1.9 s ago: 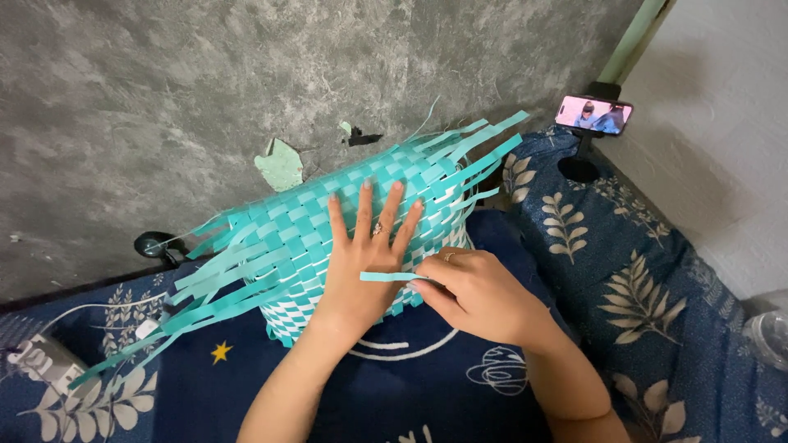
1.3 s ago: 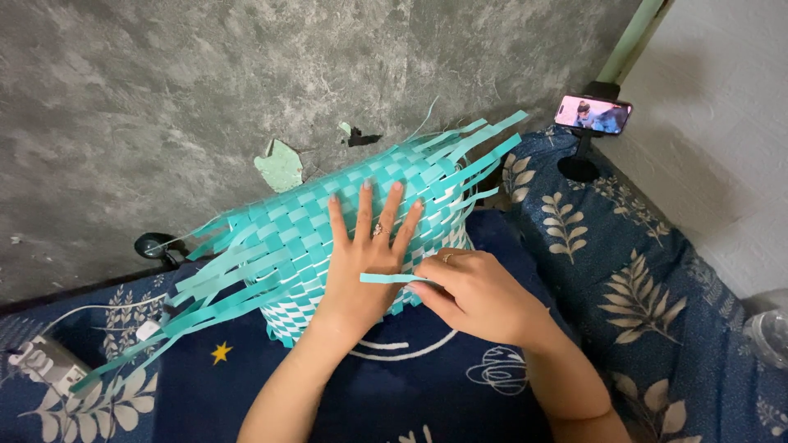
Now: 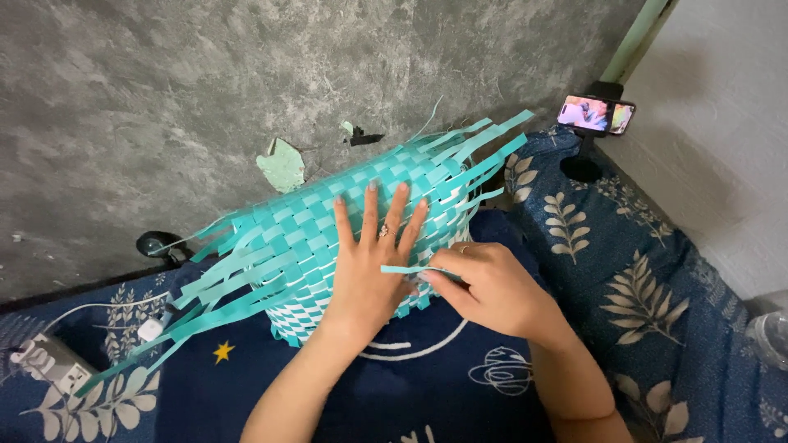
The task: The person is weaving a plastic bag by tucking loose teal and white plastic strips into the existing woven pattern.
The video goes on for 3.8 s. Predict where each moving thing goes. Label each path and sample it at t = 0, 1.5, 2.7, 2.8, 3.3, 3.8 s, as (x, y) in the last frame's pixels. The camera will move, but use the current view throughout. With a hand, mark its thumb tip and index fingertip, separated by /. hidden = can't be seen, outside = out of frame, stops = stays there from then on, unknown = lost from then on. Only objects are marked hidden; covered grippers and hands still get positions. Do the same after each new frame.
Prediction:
light teal plastic strip: (408, 269) (427, 255) (434, 254) (433, 254) (430, 253) (416, 254)
left hand: (411, 290)/(427, 202) (385, 234)/(412, 196) (381, 231)/(391, 212) stops
right hand: (428, 270)/(440, 286) (437, 252)/(460, 274) (442, 247)/(467, 275) (440, 249)/(463, 275) (438, 247)/(453, 269) (423, 250)/(443, 271)

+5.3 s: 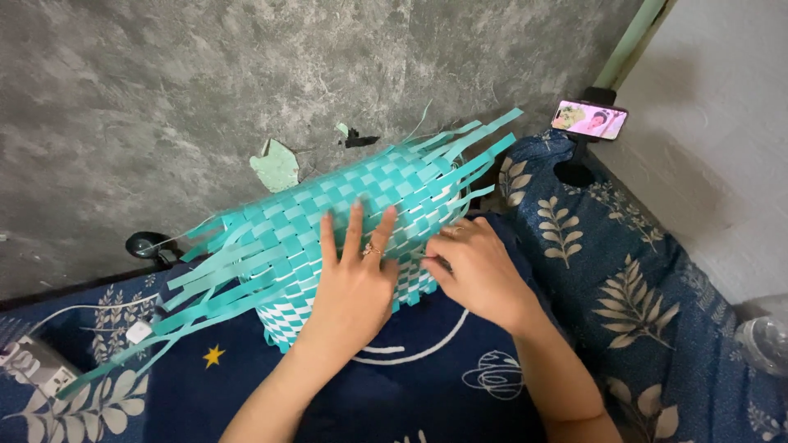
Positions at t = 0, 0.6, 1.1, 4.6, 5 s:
light teal plastic strip: (422, 256) (388, 326) (353, 386) (343, 367) (334, 354)
left hand: (389, 267)/(388, 263) (362, 326)/(376, 255) (357, 292)/(368, 225) (376, 262)/(392, 222) (357, 280)/(371, 217)
right hand: (428, 258)/(433, 263) (387, 297)/(393, 297) (365, 350)/(374, 354) (418, 297)/(413, 286) (363, 308)/(351, 308)

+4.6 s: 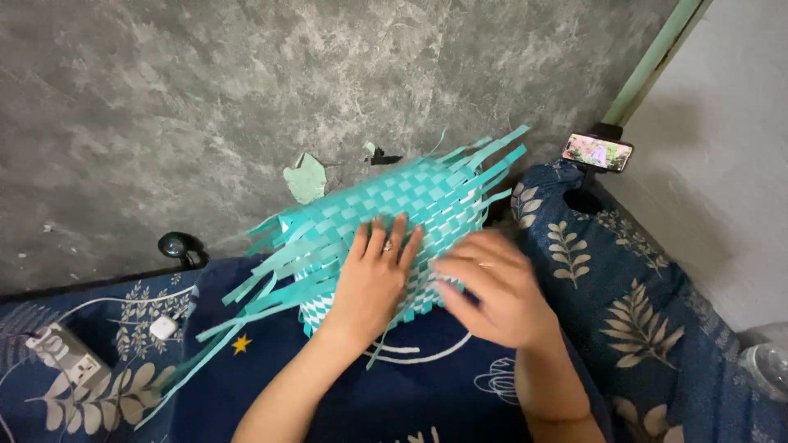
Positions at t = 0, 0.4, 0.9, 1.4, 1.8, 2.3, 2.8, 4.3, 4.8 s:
light teal plastic strip: (376, 349) (366, 339) (414, 245) (414, 263) (418, 253) (422, 259) stops
left hand: (402, 266)/(420, 229) (382, 283)/(401, 225) (397, 289)/(410, 209) (392, 293)/(405, 208) (394, 293)/(404, 209) (394, 271)/(403, 213) (396, 281)/(403, 212) stops
right hand: (445, 292)/(440, 282) (393, 300)/(382, 301) (435, 245)/(435, 260) (432, 255)/(436, 272) (435, 250)/(435, 264) (438, 254)/(443, 269) stops

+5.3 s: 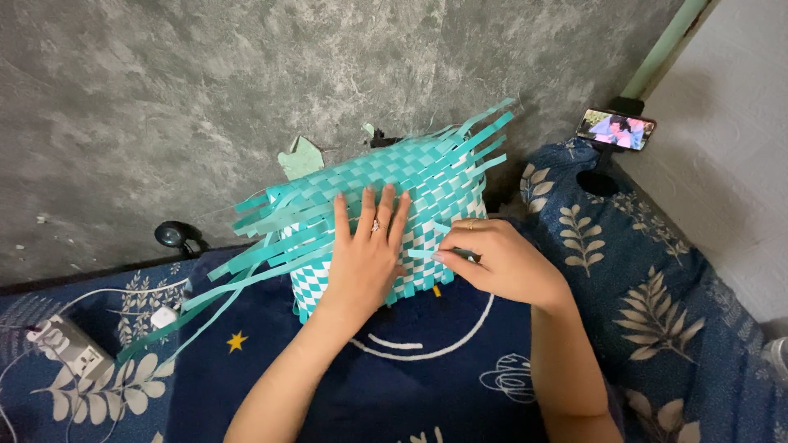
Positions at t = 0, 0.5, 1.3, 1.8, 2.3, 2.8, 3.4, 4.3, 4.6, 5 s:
light teal plastic strip: (425, 253) (424, 253) (438, 239) stops
left hand: (400, 270)/(406, 196) (400, 270)/(406, 196) (391, 218)/(401, 199) (391, 220)/(400, 203) (393, 223)/(402, 206) (394, 226)/(401, 204) (392, 229)/(402, 204) (391, 239)/(403, 205) (391, 233)/(403, 205) (390, 239)/(404, 205)
right hand: (441, 247)/(445, 266) (439, 246)/(449, 267) (454, 238)/(465, 257) (456, 230)/(467, 249) (443, 232)/(457, 246) (448, 231)/(460, 231) (449, 231)/(461, 236) (451, 232)/(462, 244) stops

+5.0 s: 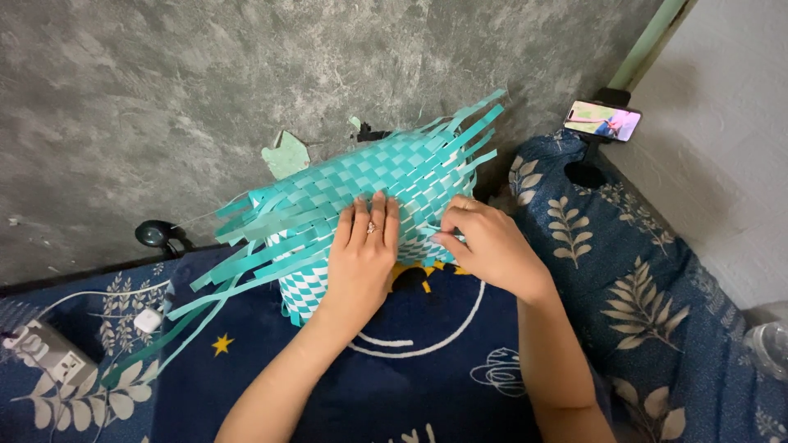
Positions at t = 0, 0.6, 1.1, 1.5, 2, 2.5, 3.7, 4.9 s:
light teal plastic strip: (427, 230) (429, 230) (430, 231) (430, 231) (434, 232) hidden (376, 310) (382, 288)
left hand: (378, 237)/(392, 202) (380, 237)/(392, 202) (380, 238)/(392, 202) (380, 238)/(392, 203) (384, 232)/(395, 205) (390, 234)/(401, 204) (388, 259)/(394, 204) (394, 271)/(399, 205)
right hand: (442, 233)/(451, 245) (442, 235)/(454, 247) (441, 235)/(452, 247) (441, 236)/(451, 247) (440, 230)/(449, 243) (413, 251)/(418, 243) (390, 309)/(383, 312) (402, 271)/(407, 285)

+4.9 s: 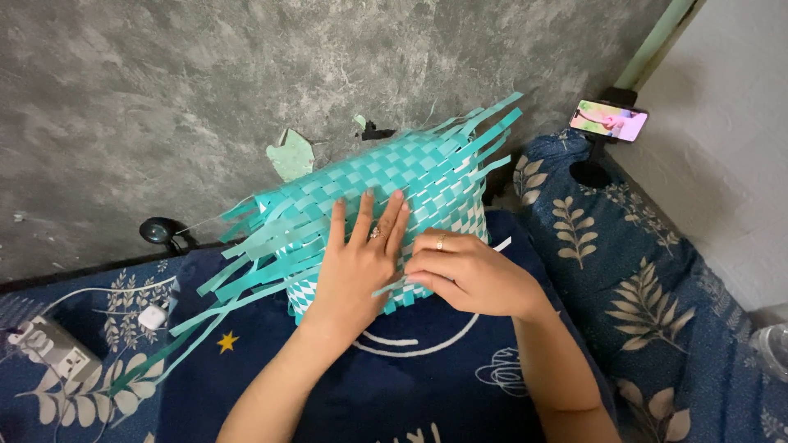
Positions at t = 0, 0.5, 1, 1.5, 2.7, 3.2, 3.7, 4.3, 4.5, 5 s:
light teal plastic strip: (390, 288) (397, 276) (397, 269) (394, 269) (393, 273) (392, 272) (410, 268) (430, 266) (434, 257) (441, 251)
left hand: (401, 270)/(407, 205) (394, 290)/(410, 206) (392, 288)/(410, 206) (392, 286)/(408, 205) (392, 284)/(409, 204) (391, 283)/(408, 205) (392, 229)/(407, 212) stops
right hand: (410, 271)/(415, 285) (416, 265)/(425, 283) (416, 262)/(427, 278) (413, 261)/(426, 278) (410, 264)/(421, 281) (410, 265)/(422, 281) (425, 262)/(432, 276) (445, 262)/(440, 275) (445, 256)/(442, 269) (447, 247)/(454, 267)

